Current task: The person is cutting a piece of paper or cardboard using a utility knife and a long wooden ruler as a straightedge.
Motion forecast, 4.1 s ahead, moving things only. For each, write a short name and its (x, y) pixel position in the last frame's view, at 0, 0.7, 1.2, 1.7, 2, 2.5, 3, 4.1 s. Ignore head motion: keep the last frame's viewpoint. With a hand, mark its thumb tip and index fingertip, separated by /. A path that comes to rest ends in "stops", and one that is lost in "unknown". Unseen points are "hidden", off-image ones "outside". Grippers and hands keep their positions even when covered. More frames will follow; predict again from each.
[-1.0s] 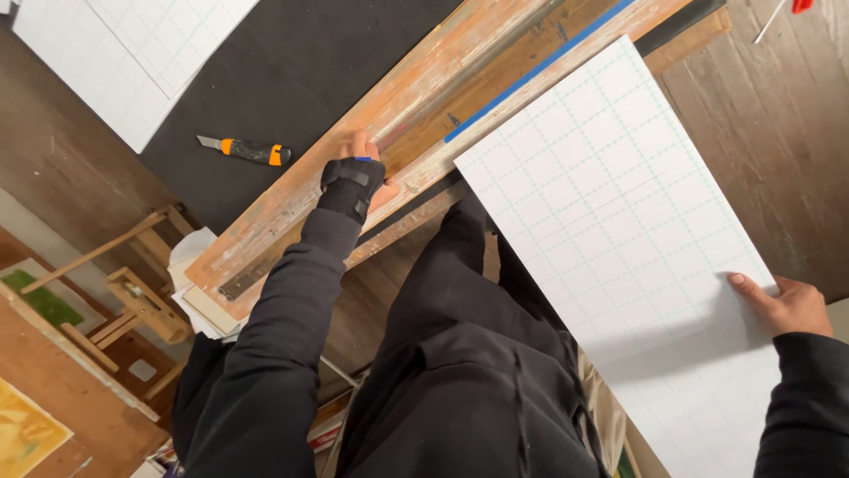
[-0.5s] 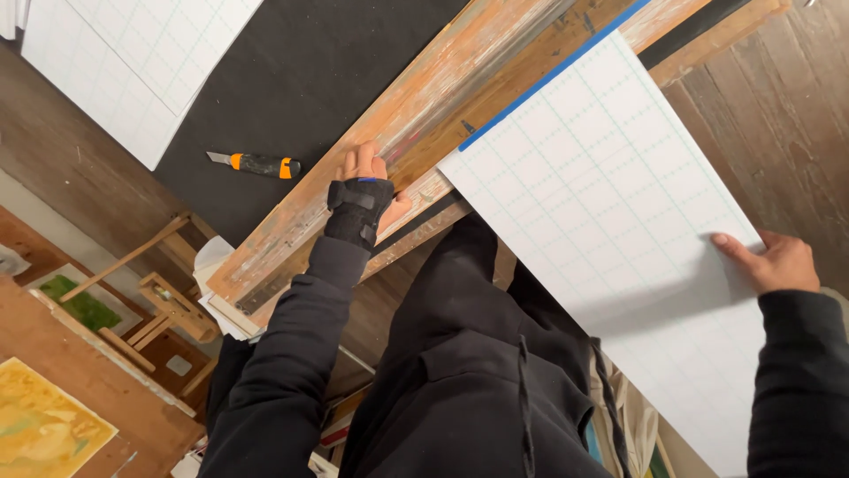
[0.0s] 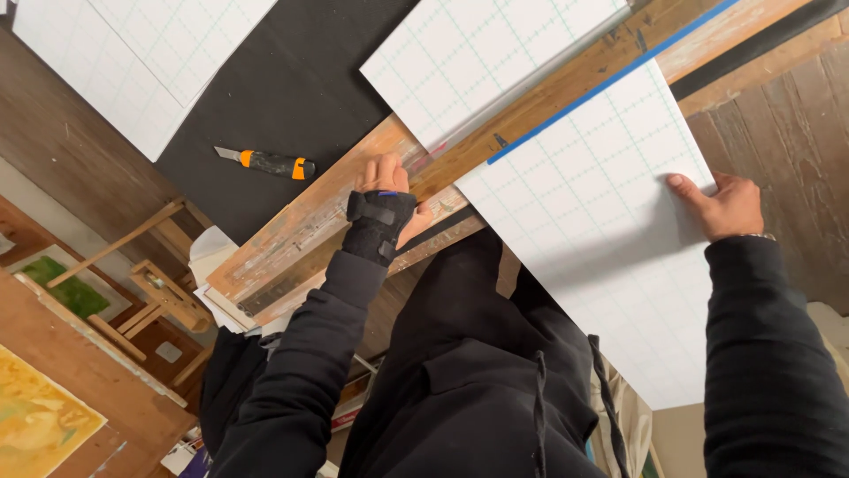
white grid-lined board: (580, 166) (569, 143) (566, 146) (565, 142) (565, 144) (565, 144) (563, 145) (554, 151)
left hand: (421, 203)/(403, 183) (423, 201)/(407, 186) (423, 200)/(400, 152) (420, 197)/(398, 156) (419, 197)/(399, 164) (418, 196)/(398, 177) (418, 198)/(398, 178) (415, 200)/(393, 161)
right hand: (671, 182)/(694, 183) (658, 157)/(679, 170) (657, 162)/(681, 171) (657, 158)/(682, 178) (655, 159)/(681, 176) (654, 161)/(680, 178) (652, 161)/(676, 173) (646, 169)/(670, 181)

